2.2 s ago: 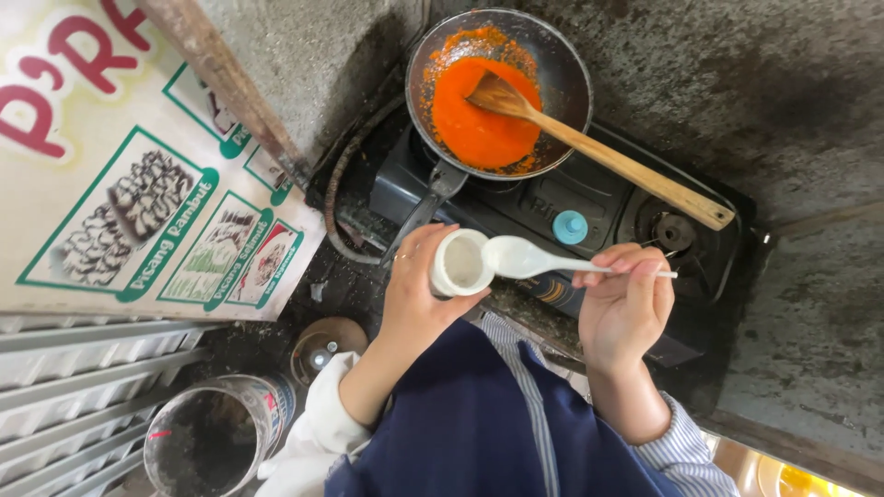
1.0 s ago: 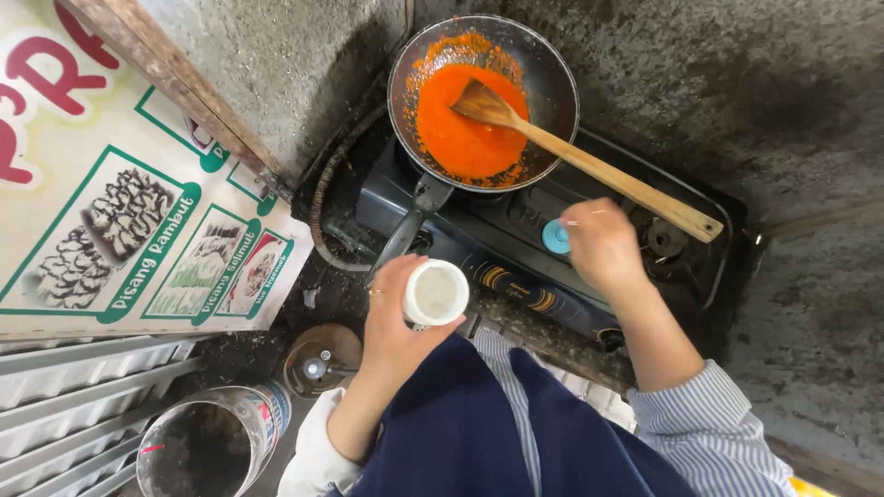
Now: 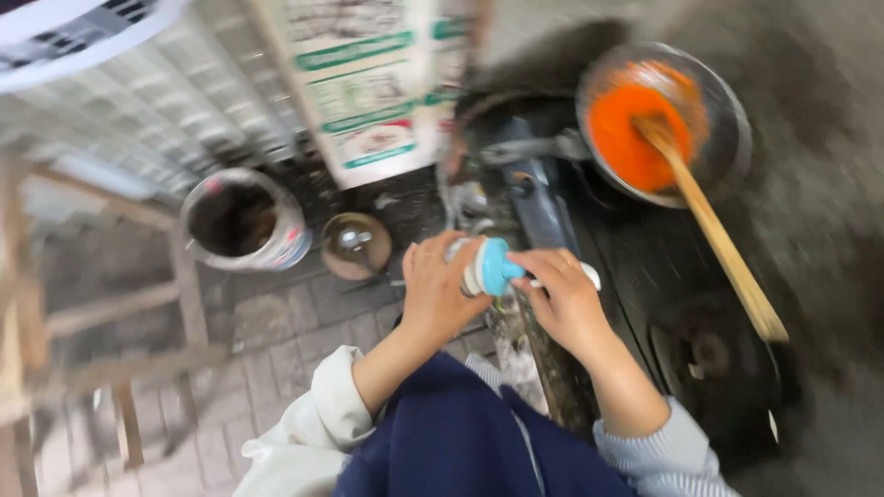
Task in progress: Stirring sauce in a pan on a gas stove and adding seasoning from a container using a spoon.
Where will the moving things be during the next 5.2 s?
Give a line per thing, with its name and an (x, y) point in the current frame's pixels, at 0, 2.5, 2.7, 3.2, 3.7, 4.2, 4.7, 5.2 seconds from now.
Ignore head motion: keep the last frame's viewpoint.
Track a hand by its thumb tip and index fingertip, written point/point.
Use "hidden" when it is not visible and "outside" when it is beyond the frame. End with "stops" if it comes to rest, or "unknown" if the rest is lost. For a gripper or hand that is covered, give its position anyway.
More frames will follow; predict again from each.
small white seasoning jar (blue-lidded): (472, 266) outside outside outside outside hidden hidden hidden
light blue jar lid: (497, 266) outside outside outside outside hidden hidden hidden
white plastic spoon: (588, 276) hidden hidden hidden (206, 255) (392, 372) (623, 393) (659, 298)
small white seasoning jar (pink-lidded): hidden outside outside outside outside (311, 321) (509, 283) (583, 197)
pale pink jar lid: hidden outside outside outside outside (318, 320) (603, 307) (649, 283)
left hand: (490, 291)/(481, 244) outside outside outside outside (328, 360)/(323, 300) (512, 314)/(508, 249) (586, 228)/(586, 163)
right hand: (513, 278)/(508, 259) (137, 224)/(148, 207) (131, 226)/(149, 211) (108, 222)/(117, 207) (198, 244)/(196, 234) (297, 340)/(317, 322) (598, 316)/(611, 312) (654, 287)/(646, 281)

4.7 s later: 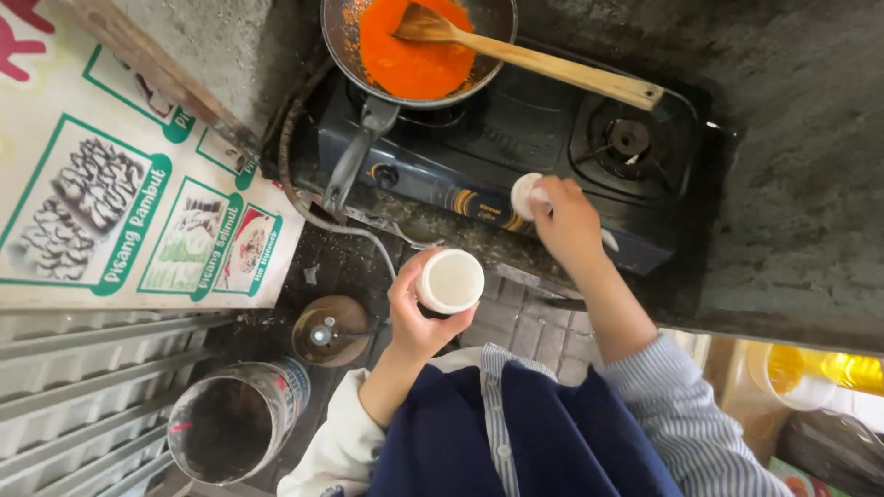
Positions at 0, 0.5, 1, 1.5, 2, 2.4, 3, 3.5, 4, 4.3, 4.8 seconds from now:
white plastic spoon: (608, 240) (557, 146) (583, 94) (481, 109) (467, 114) (469, 117) (473, 123) (474, 122) (477, 127) (495, 68) (483, 17)
small white seasoning jar (pink-lidded): (449, 283) (424, 163) (448, 122) (437, 127) (417, 134) (412, 137) (414, 142) (420, 145) (409, 147) (366, 144) (328, 161)
pale pink jar lid: (530, 196) (540, 157) stops
left hand: (478, 298)/(419, 264) (452, 174)/(394, 130) (471, 137)/(426, 79) (462, 135)/(413, 78) (441, 142)/(391, 87) (436, 142)/(386, 91) (438, 147)/(388, 95) (442, 149)/(394, 97) (432, 148)/(383, 98) (390, 142)/(330, 97) (354, 156)/(283, 119)
right hand: (534, 207)/(539, 194) (545, 142)/(536, 143) (646, 107)/(609, 113) (498, 127)/(482, 124) (509, 112)/(482, 126) (525, 115)/(488, 131) (526, 117)/(493, 135) (525, 112)/(493, 133) (549, 113)/(509, 132) (556, 47)/(522, 70) outside/(497, 11)

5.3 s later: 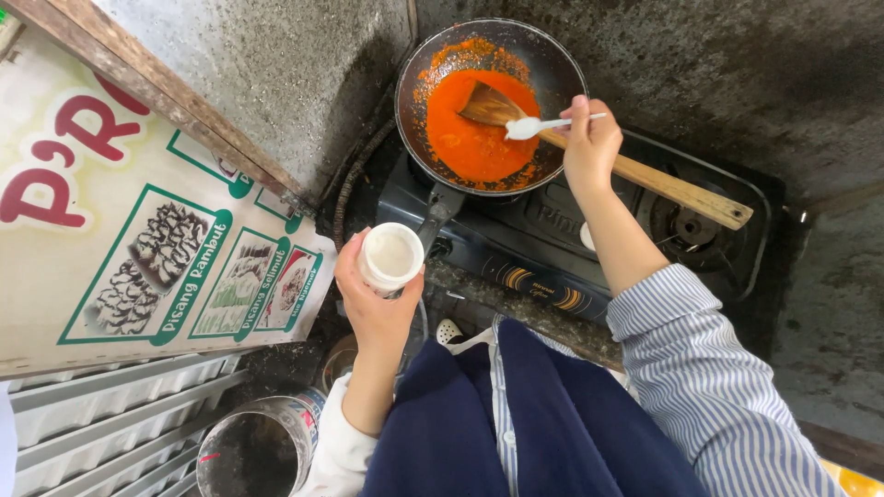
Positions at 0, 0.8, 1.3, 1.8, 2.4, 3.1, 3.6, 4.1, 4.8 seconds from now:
white plastic spoon: (552, 124) (573, 132) (613, 234) (672, 268) (667, 271) (621, 208) (592, 221) (593, 212) (593, 212)
small white seasoning jar (pink-lidded): (389, 258) (416, 258) (507, 270) (554, 250) (575, 250) stops
long wooden spatula: (622, 166) (622, 166) (622, 166) (622, 166) (622, 166) (622, 166) (622, 166) (607, 155) (685, 158)
left hand: (420, 268)/(358, 239) (445, 270)/(387, 236) (523, 297)/(491, 239) (561, 272)/(545, 225) (584, 271)/(568, 215) (488, 312)/(473, 274) (500, 320)/(496, 289) (432, 274)/(398, 225) (436, 281)/(409, 238)
right hand: (583, 99)/(565, 118) (606, 129)/(585, 137) (606, 231)/(608, 235) (605, 245)/(615, 232) (592, 249)/(606, 233) (640, 229)/(637, 224) (622, 244)/(624, 242) (643, 191)/(619, 154) (680, 171)/(665, 148)

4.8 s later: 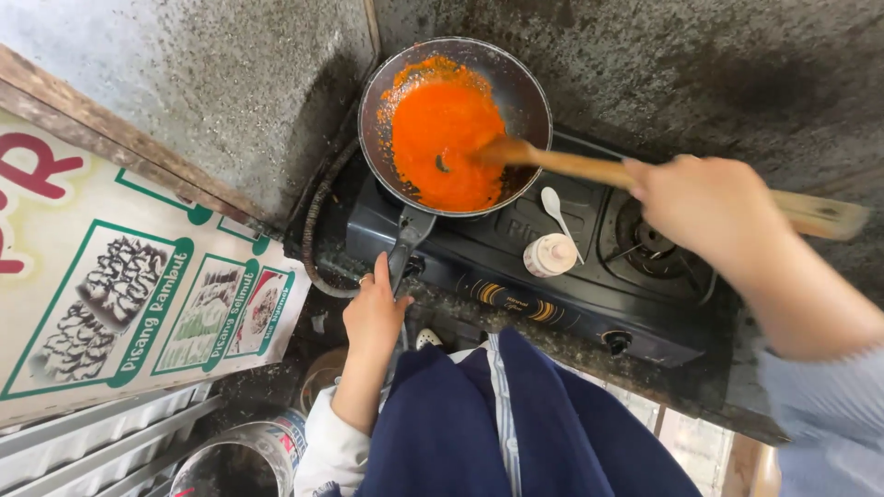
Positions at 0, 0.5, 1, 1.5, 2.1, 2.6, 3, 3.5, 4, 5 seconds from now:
long wooden spatula: (642, 178) (603, 165) (555, 164) (541, 154) (531, 156) (622, 195) (606, 211) (586, 203) (575, 196) (564, 167)
left hand: (411, 299)/(380, 256) (396, 300)/(378, 269) (396, 298)/(378, 269) (394, 300)/(377, 267) (389, 304)/(379, 266) (383, 305)/(383, 277) (386, 304)/(382, 276) (391, 302)/(381, 273) (397, 301)/(383, 276) (398, 300)/(383, 276)
right hand: (639, 187)/(624, 163) (607, 180)/(605, 169) (570, 184)/(570, 175) (552, 172)/(566, 170) (543, 171)/(545, 167) (627, 209)/(608, 179) (614, 218)/(594, 193) (598, 211)/(584, 190) (583, 207)/(570, 185) (576, 175)/(565, 165)

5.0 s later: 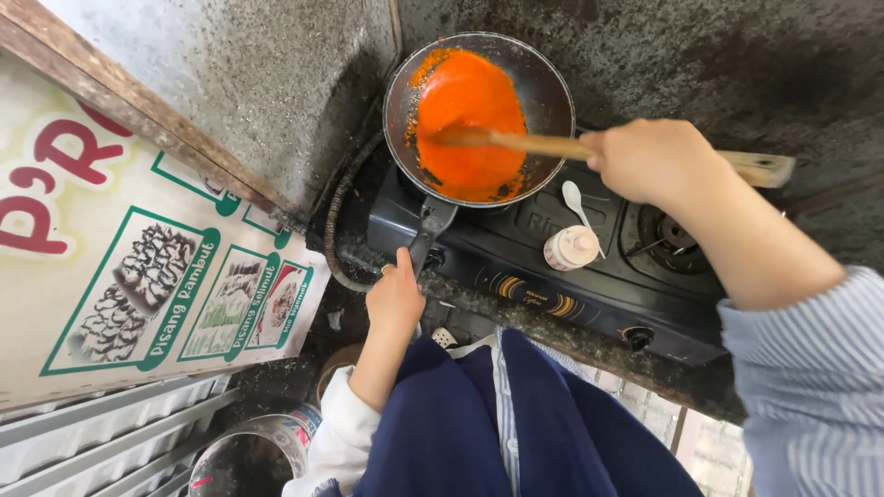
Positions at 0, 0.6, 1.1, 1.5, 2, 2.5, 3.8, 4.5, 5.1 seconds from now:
long wooden spatula: (587, 149) (584, 151) (588, 141) (663, 156) (658, 195) (605, 168) (655, 192) (625, 191) (560, 161)
left hand: (416, 287)/(402, 263) (415, 286)/(400, 257) (414, 282)/(398, 255) (411, 284)/(399, 261) (412, 285)/(401, 263) (415, 284)/(397, 252) (372, 270)/(367, 237) (362, 270)/(361, 232) (363, 269)/(359, 232)
right hand: (600, 155)/(588, 148) (593, 154)/(592, 154) (590, 153)/(595, 155) (671, 165)/(649, 153) (656, 198)/(632, 180) (607, 172)/(604, 173) (643, 194)/(657, 206) (622, 198)/(600, 178) (581, 183)/(579, 164)

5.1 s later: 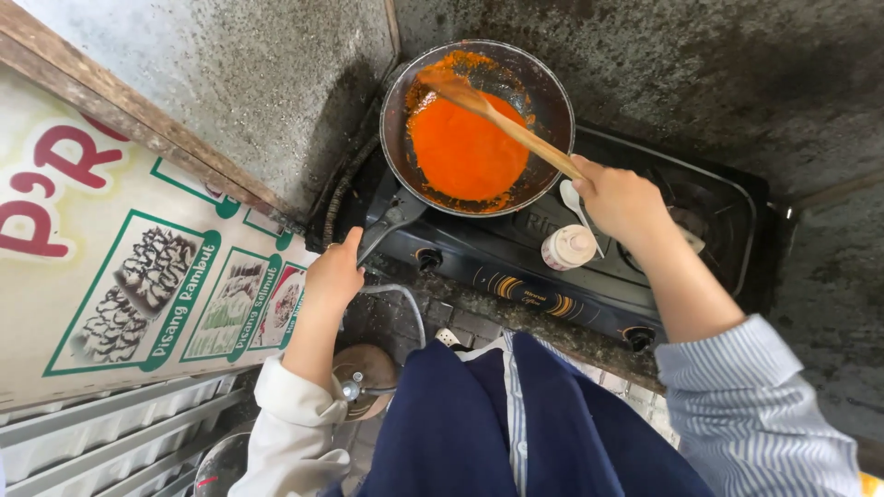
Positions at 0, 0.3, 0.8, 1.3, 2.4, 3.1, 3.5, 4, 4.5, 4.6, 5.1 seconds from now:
long wooden spatula: (555, 157) (535, 178) (555, 160) (601, 218) (660, 193) (613, 151) (661, 176) (671, 159) (632, 181) (642, 173) (639, 196)
right hand: (576, 179)/(575, 160) (558, 206)/(556, 186) (575, 198)/(574, 168) (615, 236)/(606, 208) (665, 206)/(643, 179) (618, 168)/(608, 152) (665, 188)/(675, 180) (684, 173)/(684, 162) (638, 186)/(650, 190) (646, 174)/(656, 180) (656, 202)/(651, 195)

